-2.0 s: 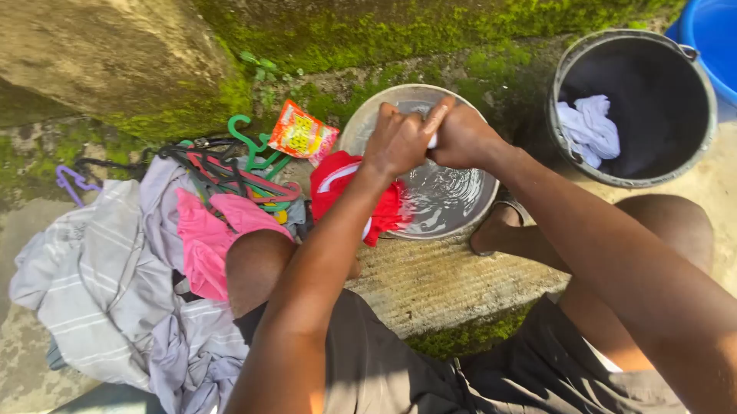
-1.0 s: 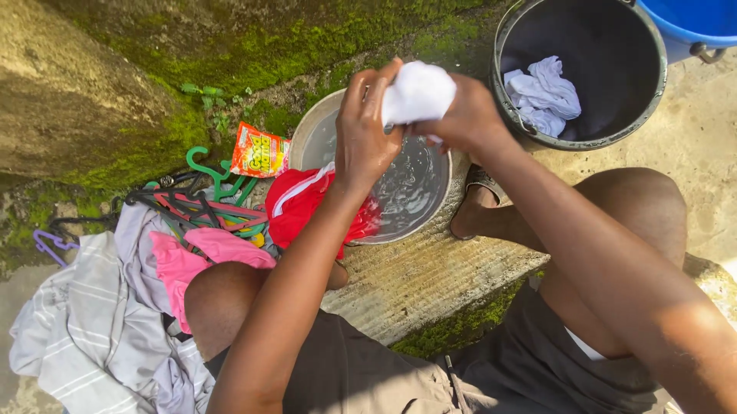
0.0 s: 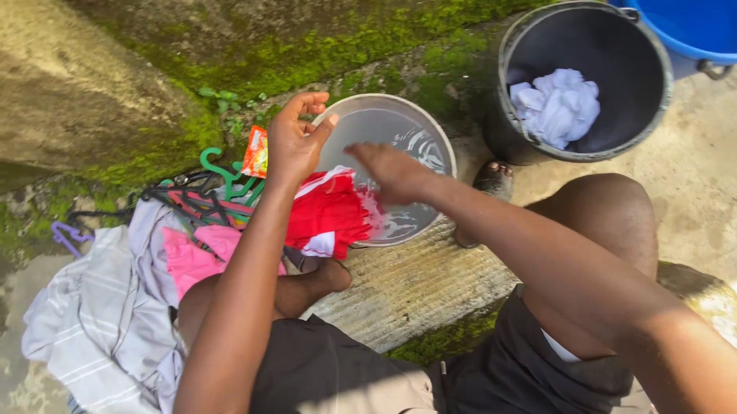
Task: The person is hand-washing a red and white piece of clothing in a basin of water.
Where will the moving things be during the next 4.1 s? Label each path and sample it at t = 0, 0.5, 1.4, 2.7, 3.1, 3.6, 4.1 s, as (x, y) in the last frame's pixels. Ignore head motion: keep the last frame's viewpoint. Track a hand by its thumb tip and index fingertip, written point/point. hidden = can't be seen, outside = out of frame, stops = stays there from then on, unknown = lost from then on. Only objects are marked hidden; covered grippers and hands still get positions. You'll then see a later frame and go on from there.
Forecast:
red and white garment: (328, 213) (324, 218) (375, 171) (383, 177) (380, 179) (365, 147) (374, 172)
left hand: (335, 119)/(325, 97) (332, 92)/(320, 73) (352, 139)/(347, 133) (377, 203)/(372, 187) (372, 201)/(369, 196) (325, 146)/(330, 133) (364, 129)/(356, 107)
right hand: (376, 202)/(346, 148) (337, 243)/(318, 186) (385, 148)/(401, 143) (401, 195)/(389, 182) (377, 153)/(382, 151) (373, 113)/(388, 99) (369, 148)/(373, 120)

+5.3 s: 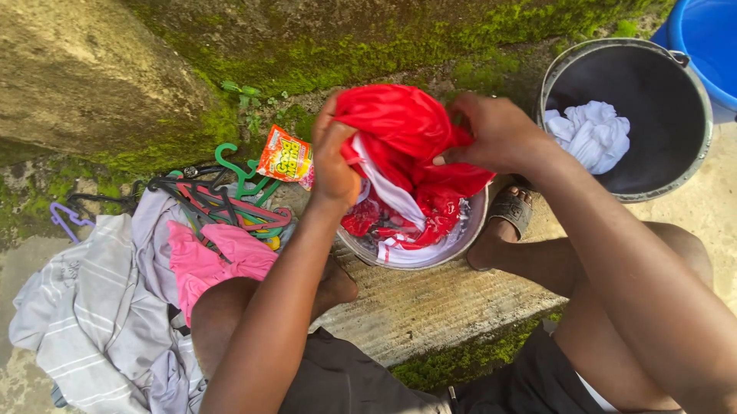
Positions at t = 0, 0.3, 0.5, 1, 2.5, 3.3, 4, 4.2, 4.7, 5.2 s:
red and white garment: (403, 161) (415, 177) (415, 182) (421, 172) (399, 196) (394, 194) (406, 166) (408, 180) (402, 192) (403, 197)
left hand: (354, 118)/(361, 94) (397, 178)/(400, 110) (415, 171)/(403, 117) (440, 170)/(417, 143) (370, 172)/(366, 153) (388, 210)/(387, 204) (337, 114)/(337, 114) (355, 134)/(350, 137) (381, 200)/(380, 187) (390, 184)/(385, 178)
right hand: (437, 160)/(450, 114) (432, 128)/(446, 116) (419, 128)/(420, 107) (432, 119)/(428, 86) (420, 162)/(414, 139) (411, 195)/(409, 190) (459, 80)/(475, 107) (442, 111)/(447, 140) (420, 203)/(416, 199) (413, 170)/(411, 170)

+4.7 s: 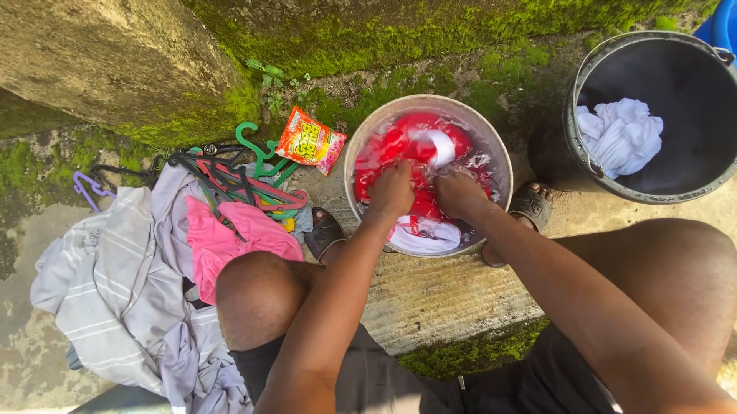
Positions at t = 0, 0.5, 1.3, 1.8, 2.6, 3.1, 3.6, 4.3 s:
red and white garment: (424, 175) (425, 180) (435, 152) (440, 143) (437, 170) (424, 166) (428, 160) (433, 165)
left hand: (402, 181)/(402, 169) (412, 166)/(407, 160) (369, 91)/(376, 88) (370, 93)/(363, 95) (413, 135)/(399, 134) (415, 193)/(415, 174) (431, 170)/(418, 162) (422, 139)/(412, 154)
right hand: (441, 188)/(437, 183) (437, 153)/(434, 152) (476, 128)/(477, 106) (518, 77)/(498, 69) (480, 136)/(460, 107) (447, 184)/(437, 162) (448, 155)/(448, 151) (471, 137)/(479, 173)

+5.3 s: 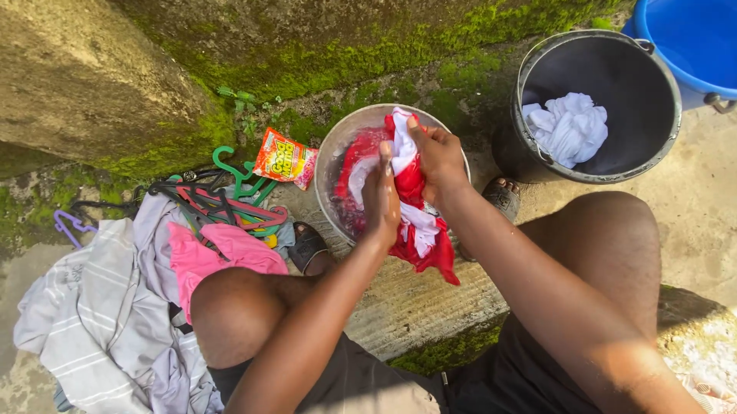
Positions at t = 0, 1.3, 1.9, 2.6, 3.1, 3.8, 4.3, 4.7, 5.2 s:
red and white garment: (408, 190) (404, 182) (395, 173) (409, 162) (406, 135) (397, 174) (403, 167) (416, 129) (390, 168)
left hand: (385, 154)/(385, 189) (392, 175)/(384, 156) (387, 216)/(392, 194) (392, 162)/(386, 130) (373, 133)/(362, 107) (378, 206)/(377, 178) (402, 201)/(380, 153) (447, 160)/(394, 102) (397, 194)/(404, 152)
right hand: (411, 119)/(410, 133) (414, 170)/(419, 147) (415, 205)/(411, 188) (412, 173)/(410, 136) (412, 132)/(416, 93) (425, 187)/(422, 174) (418, 166)/(412, 151) (435, 119)/(425, 101) (422, 171)/(359, 191)

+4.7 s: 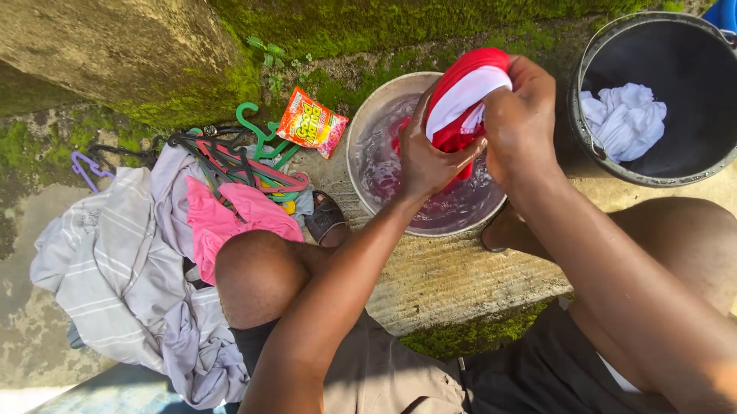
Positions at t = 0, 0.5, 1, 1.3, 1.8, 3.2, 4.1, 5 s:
red and white garment: (463, 101) (426, 143) (434, 151) (437, 150) (422, 131) (454, 165) (384, 59) (375, 124)
left hand: (491, 139)/(442, 69) (432, 170)/(444, 127) (440, 172)/(434, 141) (436, 146)/(451, 131) (434, 145)/(436, 106) (463, 134)/(457, 112) (382, 53)/(360, 51) (427, 119)/(428, 116)
right hand: (486, 91)/(478, 69) (465, 148)/(399, 162) (466, 164)/(448, 151) (445, 180)/(450, 151) (474, 198)/(433, 180) (437, 188)/(447, 181) (469, 74)/(463, 40) (435, 88)/(422, 95)

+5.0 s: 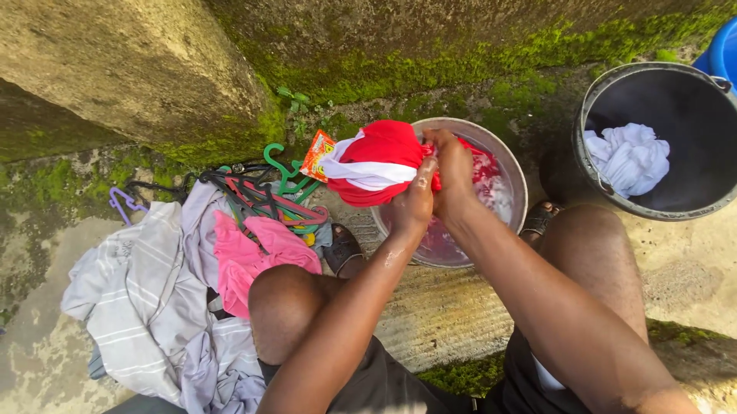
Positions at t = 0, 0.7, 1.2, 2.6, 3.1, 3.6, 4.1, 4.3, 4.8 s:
red and white garment: (380, 163) (410, 144) (450, 120) (578, 175) stops
red and white garment: (463, 190) (463, 190) (463, 190) (432, 182) (434, 198) (457, 167) (420, 194) (426, 192) (415, 186)
left hand: (427, 159)/(428, 156) (462, 154)/(457, 149) (492, 152)/(478, 134) (423, 210)/(418, 178) (432, 211)/(419, 180) (416, 176)/(414, 168) (407, 150)/(389, 133) (416, 159)/(403, 116) (412, 164)/(408, 115)
right hand: (434, 132)/(423, 138) (474, 112)/(446, 120) (500, 124)/(496, 123) (429, 198)/(438, 170) (420, 181)/(429, 182) (493, 97)/(499, 107) (409, 202)/(461, 125) (452, 157)/(459, 145) (433, 142)/(427, 138)

